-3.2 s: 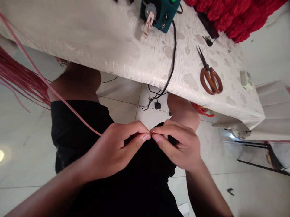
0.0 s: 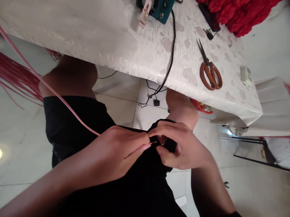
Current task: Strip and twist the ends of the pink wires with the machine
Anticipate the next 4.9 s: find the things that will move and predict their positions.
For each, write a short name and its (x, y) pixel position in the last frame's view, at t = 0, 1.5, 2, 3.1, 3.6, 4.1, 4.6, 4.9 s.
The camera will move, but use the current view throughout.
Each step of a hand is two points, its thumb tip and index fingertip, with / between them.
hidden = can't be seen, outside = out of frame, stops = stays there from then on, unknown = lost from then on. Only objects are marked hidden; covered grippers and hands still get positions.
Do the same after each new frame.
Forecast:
single pink wire: (61, 99) (63, 94) (53, 84) (29, 49) (40, 52) (53, 62) (53, 56) (52, 58)
left hand: (147, 145)/(136, 156) (143, 144)/(130, 155) (141, 136)/(141, 145) (144, 125)/(147, 132) (147, 129)/(151, 139) (145, 130)/(148, 139) (146, 123)/(144, 134) (141, 122)/(135, 136)
right hand: (159, 147)/(150, 144) (160, 144)/(170, 151) (161, 136)/(164, 143) (156, 126)/(155, 132) (157, 132)/(162, 141) (160, 132)/(167, 142) (154, 127)/(155, 138) (149, 125)/(151, 134)

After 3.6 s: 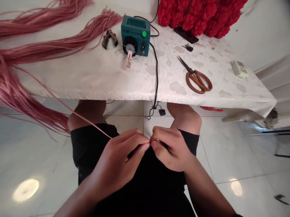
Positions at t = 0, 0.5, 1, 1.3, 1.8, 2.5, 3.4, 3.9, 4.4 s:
single pink wire: (75, 113) (80, 115) (80, 111) (79, 111) (79, 113) (77, 115) (82, 115) (73, 112) (77, 119)
left hand: (145, 143)/(149, 151) (145, 144)/(148, 151) (143, 139)/(145, 147) (140, 138)/(138, 150) (139, 140)/(133, 150) unknown
right hand: (154, 144)/(159, 151) (157, 143)/(164, 152) (152, 140)/(156, 149) (149, 138)/(153, 146) (148, 139)/(156, 149) (154, 140)/(154, 150) (172, 120)/(167, 134) (156, 127)/(152, 142) (160, 128)/(158, 137)

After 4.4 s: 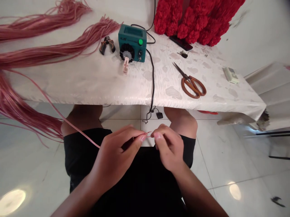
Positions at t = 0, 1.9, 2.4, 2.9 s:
single pink wire: (72, 125) (68, 133) (69, 129) (70, 132)
left hand: (144, 136)/(148, 140) (145, 156)/(138, 166) (143, 157)/(136, 167) (140, 152)/(141, 162)
right hand: (156, 133)/(154, 142) (148, 153)/(152, 161) (149, 152)/(154, 160) (151, 148)/(153, 160)

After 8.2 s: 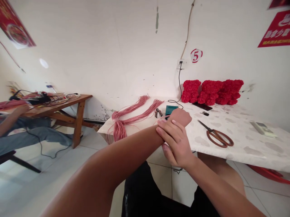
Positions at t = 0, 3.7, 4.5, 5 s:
right hand: (165, 145)/(157, 129) (145, 144)/(139, 146) (127, 164)/(131, 161) (167, 171)/(164, 176)

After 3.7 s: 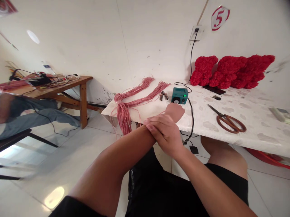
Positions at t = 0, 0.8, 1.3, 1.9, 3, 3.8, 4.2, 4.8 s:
single pink wire: hidden hidden hidden (153, 126) (155, 132) (156, 130) (153, 118) (162, 101)
right hand: (150, 126)/(143, 128) (131, 146)/(135, 143) (174, 153)/(169, 157) (192, 147)/(186, 145) (189, 155)/(192, 161) (188, 154)/(191, 161) (188, 137)/(191, 144) (184, 91)/(183, 91)

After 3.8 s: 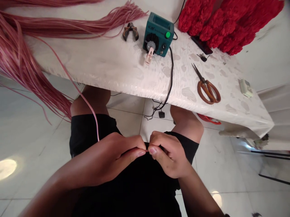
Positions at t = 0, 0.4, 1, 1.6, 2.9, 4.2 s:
single pink wire: (87, 104) (76, 70) (111, 33) (108, 45) (112, 40) (115, 40)
left hand: (143, 150)/(140, 158) (144, 119)/(143, 131) (136, 12)/(130, 26) (130, 34)/(127, 43) (135, 31)/(131, 42) (135, 30)/(132, 41)
right hand: (150, 148)/(154, 157) (155, 118)/(159, 129) (164, 28)/(162, 30) (160, 35)/(160, 35) stops

